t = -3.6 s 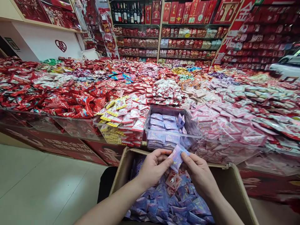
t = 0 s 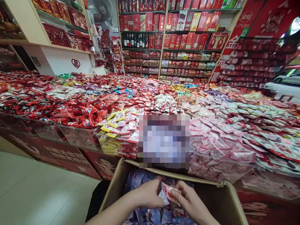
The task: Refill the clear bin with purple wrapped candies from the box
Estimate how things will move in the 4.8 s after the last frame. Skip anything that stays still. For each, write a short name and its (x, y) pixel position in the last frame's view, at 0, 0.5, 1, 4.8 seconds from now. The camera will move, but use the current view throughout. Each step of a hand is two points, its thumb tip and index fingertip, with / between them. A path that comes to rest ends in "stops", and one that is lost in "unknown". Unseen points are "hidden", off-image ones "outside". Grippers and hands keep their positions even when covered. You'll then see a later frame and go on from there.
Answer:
red and white wrapped candy: (172, 193) (175, 191) (176, 186) hidden
left hand: (161, 204)/(166, 187) (169, 190)/(164, 194) (172, 182)/(169, 187) unknown
right hand: (173, 190)/(178, 196) (180, 184)/(180, 193) (184, 176)/(182, 187) (121, 103)/(122, 103)

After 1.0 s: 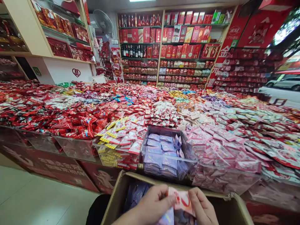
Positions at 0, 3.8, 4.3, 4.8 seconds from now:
purple wrapped candy: (167, 218) hidden hidden (180, 179)
right hand: (189, 189)/(188, 201) (121, 111)/(122, 111) unknown

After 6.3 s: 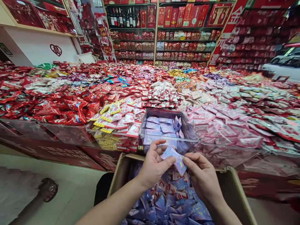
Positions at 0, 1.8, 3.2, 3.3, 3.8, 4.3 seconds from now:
red and white wrapped candy: hidden hidden hidden (183, 187) (187, 163) (201, 164)
purple wrapped candy: hidden hidden hidden hidden (173, 171) (170, 164)
left hand: (177, 159)/(166, 144) (178, 184)/(184, 180) (179, 193)/(185, 174) (185, 212)/(187, 165) (188, 181)/(186, 160) (179, 168)/(174, 158)
right hand: (185, 160)/(186, 160) (173, 134)/(171, 132) unknown

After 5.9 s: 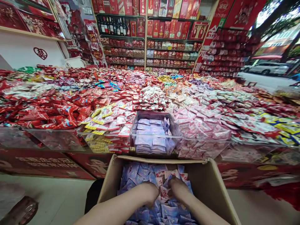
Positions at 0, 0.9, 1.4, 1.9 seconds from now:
bunch of red and white wrapped candies: (164, 189) (165, 184) (177, 192) (168, 193)
right hand: (172, 196)/(169, 189) (172, 185)/(169, 183) (168, 184)/(166, 184) (169, 187)/(167, 190)

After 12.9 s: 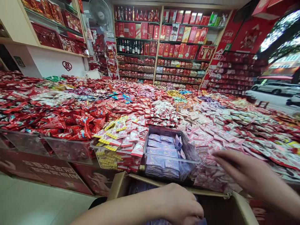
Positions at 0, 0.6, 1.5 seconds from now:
left hand: (193, 223)/(193, 218) (189, 212)/(195, 215) (190, 213)/(196, 213)
right hand: (201, 152)/(197, 152) (177, 139)/(174, 135) (161, 135)/(160, 131)

